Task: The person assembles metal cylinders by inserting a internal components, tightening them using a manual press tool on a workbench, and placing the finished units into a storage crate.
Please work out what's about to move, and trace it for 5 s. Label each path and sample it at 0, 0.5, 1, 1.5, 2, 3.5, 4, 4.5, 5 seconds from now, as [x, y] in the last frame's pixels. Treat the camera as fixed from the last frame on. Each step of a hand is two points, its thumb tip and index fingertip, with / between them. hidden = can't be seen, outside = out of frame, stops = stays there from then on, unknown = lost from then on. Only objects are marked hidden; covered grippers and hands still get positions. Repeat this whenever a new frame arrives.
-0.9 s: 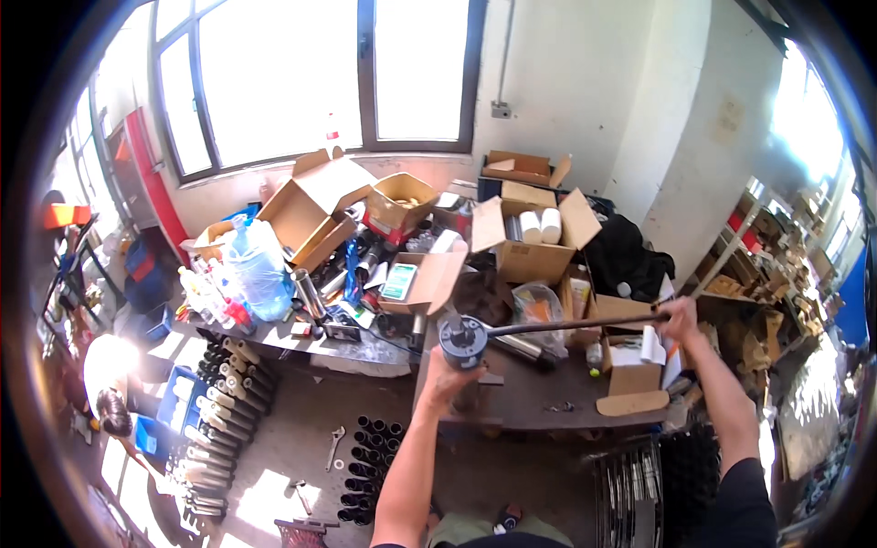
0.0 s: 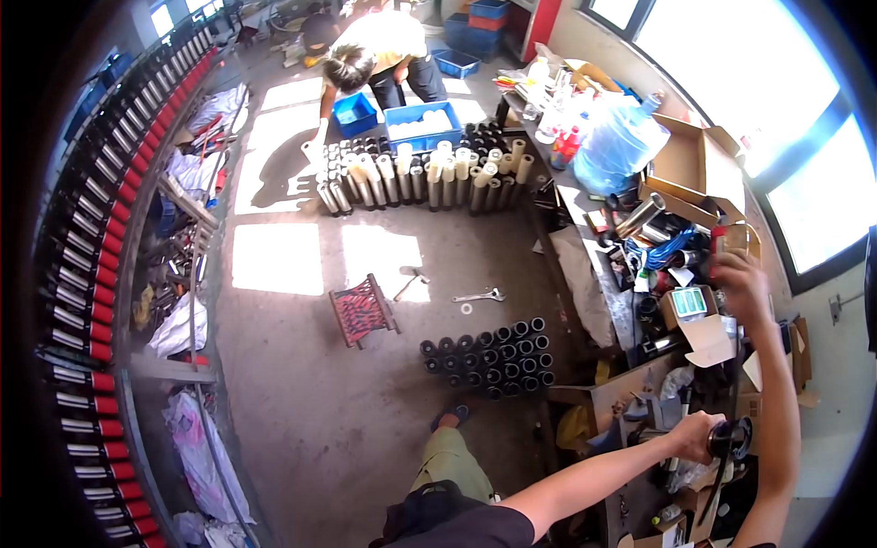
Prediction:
steel cylinder with black end caps: [713, 441] [703, 431] [707, 445] [708, 431] [691, 424] stops
long dark metal bar: [733, 390] [712, 473] [707, 441] [706, 462] [719, 370] [711, 463] [707, 451] [702, 432] [630, 407]
left hand: [710, 454]/[717, 432] [714, 446]/[718, 417] [721, 472]/[726, 441] [716, 451]/[719, 425] [776, 468]/[771, 487] [722, 327]/[713, 326] [753, 341]/[741, 334] [776, 397]/[774, 391] [589, 406]/[571, 423]
right hand: [723, 283]/[718, 276] outside [781, 422]/[778, 424] [622, 484]/[628, 447] [645, 281]/[645, 272] [705, 524]/[706, 530] [640, 542]/outside [595, 466]/[571, 471] [668, 456]/[665, 446]

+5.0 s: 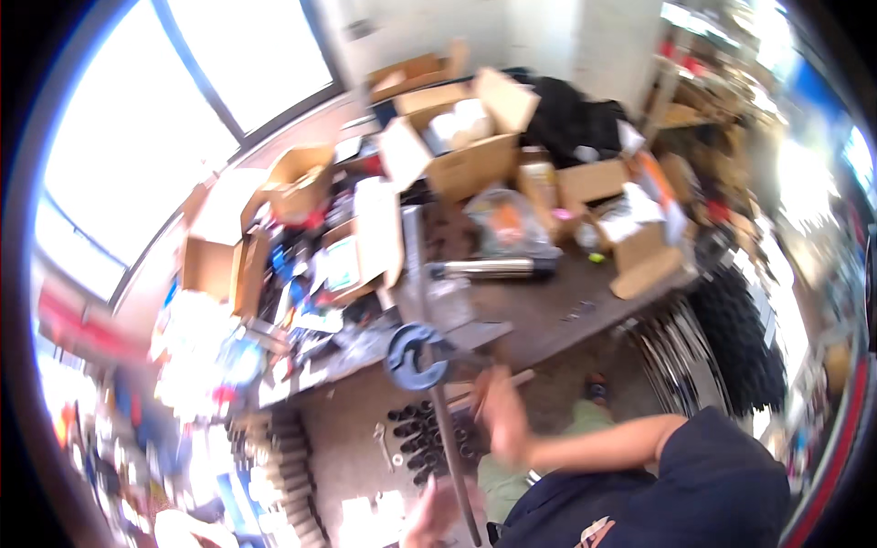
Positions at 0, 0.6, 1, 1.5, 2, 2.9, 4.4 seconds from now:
steel cylinder with black end caps: [441, 362] [441, 362] [441, 362] [441, 362] [441, 362] [416, 382] [530, 418]
long dark metal bar: [441, 408] [408, 294] [371, 371] [502, 298] [468, 285] [583, 255] [541, 337]
left hand: [433, 479]/[455, 480] [421, 407]/[405, 432] [337, 373]/[315, 384] [366, 321]/[351, 326] [338, 292]/[315, 294] [428, 421]/[401, 380] [501, 439]/[560, 410]
right hand: [489, 390]/[478, 390] [417, 183]/[412, 173] [544, 193]/[549, 174] [645, 271]/[647, 250] [630, 302]/[637, 276] [669, 237]/[675, 241] [582, 382]/[583, 389]

